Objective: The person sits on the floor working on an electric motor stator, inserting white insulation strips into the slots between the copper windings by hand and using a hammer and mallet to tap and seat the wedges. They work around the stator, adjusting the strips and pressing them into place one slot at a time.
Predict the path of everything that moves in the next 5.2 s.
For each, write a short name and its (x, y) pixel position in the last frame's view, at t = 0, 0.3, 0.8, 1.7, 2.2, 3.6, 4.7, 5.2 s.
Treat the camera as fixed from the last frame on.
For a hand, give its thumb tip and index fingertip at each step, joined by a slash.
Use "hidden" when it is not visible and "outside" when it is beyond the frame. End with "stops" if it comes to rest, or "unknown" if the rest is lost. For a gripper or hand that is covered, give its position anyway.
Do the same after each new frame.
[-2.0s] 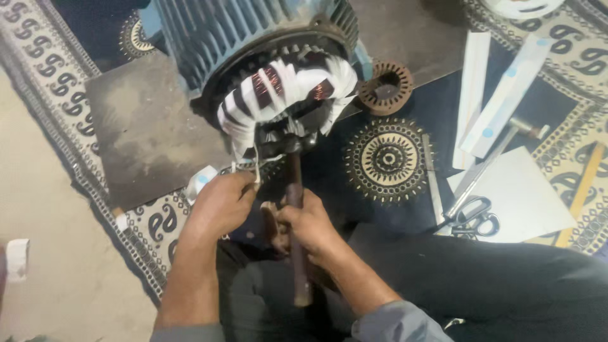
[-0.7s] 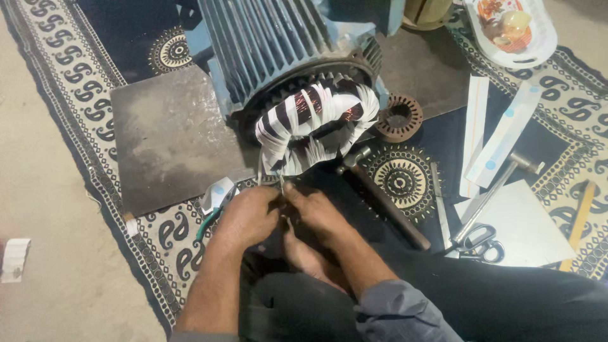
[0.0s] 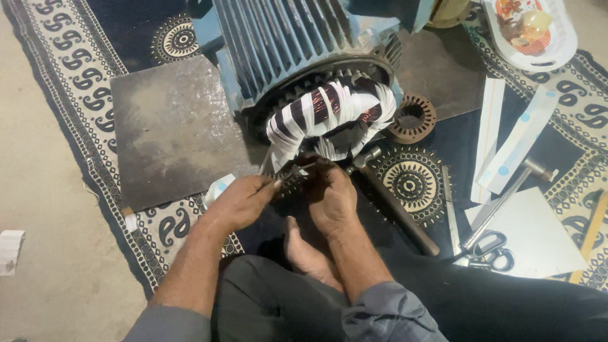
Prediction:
white binding tape strip: (283, 174) (264, 162) (253, 159) (274, 175) (270, 181) (283, 173) (264, 157) (279, 166)
left hand: (279, 184)/(275, 192) (271, 183)/(262, 189) (257, 164)/(249, 174) (286, 174)/(272, 178) (274, 185)/(268, 186) (268, 149)/(280, 149) (244, 166)/(254, 177) (265, 155)/(276, 161)
right hand: (326, 166)/(311, 158) (326, 150)/(318, 152) (321, 169)/(316, 169) (319, 176)/(313, 175) (307, 172)/(303, 166) (334, 164)/(327, 174) (334, 152)/(323, 154) (327, 162)/(316, 161)

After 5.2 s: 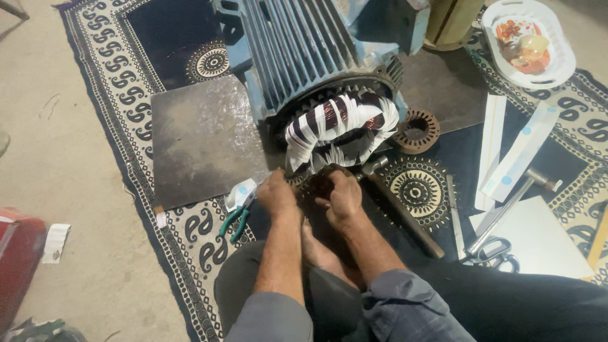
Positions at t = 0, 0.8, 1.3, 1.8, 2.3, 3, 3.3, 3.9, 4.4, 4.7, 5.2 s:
white binding tape strip: (289, 173) (262, 146) (276, 159) (299, 173) (305, 176) (301, 172) (299, 172) (295, 169) (294, 166) stops
left hand: (277, 162)/(286, 168) (258, 142)/(262, 147) (261, 149)/(271, 163) (302, 180)/(294, 170) (305, 172)/(308, 169) (305, 171)/(306, 166) (306, 172)/(309, 172) (305, 182)/(307, 172) (305, 185)/(306, 180) (299, 180)/(302, 178) (308, 186)/(305, 181)
right hand: (333, 170)/(322, 169) (314, 165)/(313, 147) (328, 165)/(324, 146) (340, 189)/(331, 165) (323, 180)/(313, 184) (304, 175)/(303, 182) (322, 180)/(318, 171) (308, 171)/(309, 165) (306, 171)/(314, 170) (300, 173)/(314, 165) (304, 178)/(302, 174)

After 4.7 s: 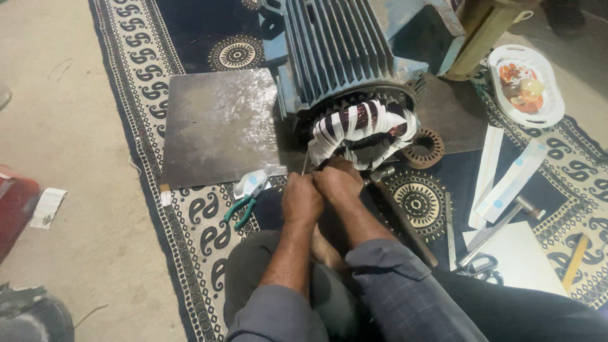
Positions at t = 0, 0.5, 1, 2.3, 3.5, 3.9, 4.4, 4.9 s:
white binding tape strip: (306, 163) (308, 163) (306, 164) (307, 165) (295, 160) (292, 159) (286, 162) (287, 160)
left hand: (313, 179)/(315, 178) (319, 187)/(316, 182) (314, 185)/(318, 175) (316, 189)/(316, 183) (295, 178)/(294, 168) (294, 173)/(291, 167) (280, 169)/(278, 161) (286, 164)/(286, 148)
right hand: (313, 173)/(327, 168) (316, 179)/(314, 175) (321, 177)/(320, 173) (321, 184)/(314, 174) (358, 154)/(354, 150) (346, 160)/(346, 160) (340, 206)/(339, 196) (313, 186)/(320, 161)

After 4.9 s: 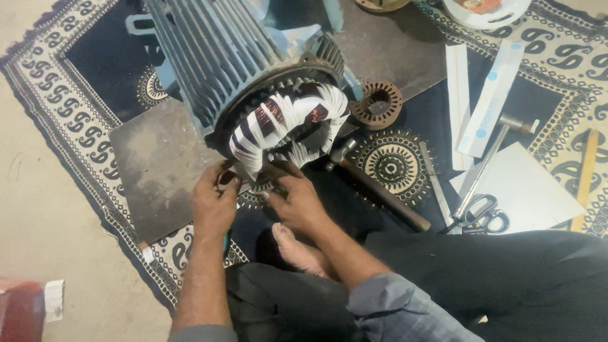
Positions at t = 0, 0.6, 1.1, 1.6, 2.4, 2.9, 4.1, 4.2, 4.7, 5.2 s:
white binding tape strip: (231, 178) (232, 167) (239, 167) (248, 158) (269, 166) (263, 176) (257, 178) (255, 178) (244, 173) (214, 167)
left hand: (235, 180)/(229, 163) (238, 176)/(220, 158) (244, 165)/(226, 149) (255, 159)/(242, 145) (248, 153)/(241, 135) (265, 168)/(248, 150) (266, 203)/(273, 180) (268, 196)/(278, 181) (241, 170)/(247, 182) (190, 181)/(202, 196)
right hand: (265, 194)/(263, 166) (271, 185)/(272, 169) (285, 174)/(283, 159) (272, 177)/(274, 172) (274, 207)/(270, 189) (270, 221)/(267, 208) (255, 223)/(254, 206) (255, 229)/(258, 205) (349, 201)/(361, 193) (370, 185)/(370, 166)

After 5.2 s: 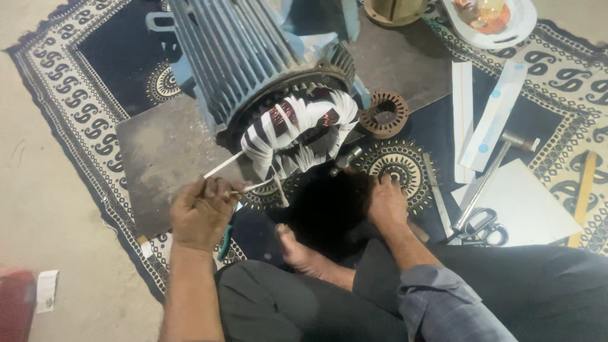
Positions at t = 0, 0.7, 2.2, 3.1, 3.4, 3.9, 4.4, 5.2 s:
ball-peen hammer with dark wooden handle: (382, 199) (353, 212) (339, 194) (295, 242) (317, 231) (291, 240) (312, 225) (376, 207)
white binding tape strip: (223, 165) (240, 147) (247, 145) (246, 148) (245, 148) (234, 154) (225, 158) (233, 149)
left hand: (198, 177)/(209, 193) (225, 137)/(230, 147) (224, 130)/(229, 141) (226, 137)/(229, 145) (226, 137)/(228, 144) (219, 142)/(220, 149) (212, 145)/(216, 149) (208, 146)/(216, 162)
right hand: (372, 194)/(373, 174) (340, 237)/(346, 214) (323, 214)/(344, 199) (291, 208)/(291, 203) (313, 207)/(315, 203) (292, 216)/(294, 208) (284, 219)/(285, 209) (359, 214)/(357, 198)

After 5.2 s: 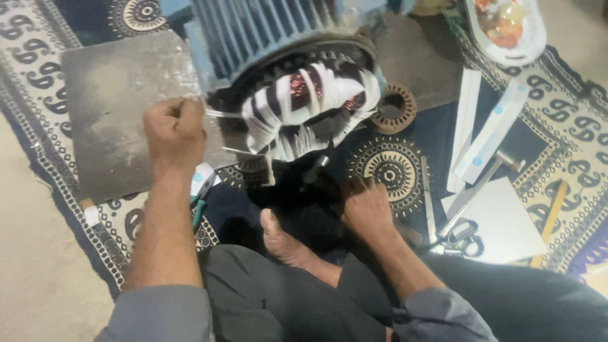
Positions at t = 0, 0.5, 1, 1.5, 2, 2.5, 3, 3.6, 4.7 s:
white binding tape strip: (222, 114) (233, 118) (207, 114) (251, 132) (256, 134) (244, 129) (224, 125) (217, 131) (254, 151)
left hand: (193, 104)/(199, 125) (217, 114)/(213, 145) (214, 131)/(211, 107) (254, 145)/(246, 121) (256, 139)/(260, 128) (259, 135)/(234, 121) (254, 140)/(211, 119) (246, 144)/(212, 129) (254, 138)/(232, 133)
right hand: (344, 208)/(345, 191) (268, 174)/(271, 163) (274, 149)/(286, 133) (270, 141)/(275, 135) (266, 141)/(269, 132) (277, 152)/(284, 129) (269, 156)/(279, 130) (268, 157)/(277, 142) (264, 205)/(262, 192)

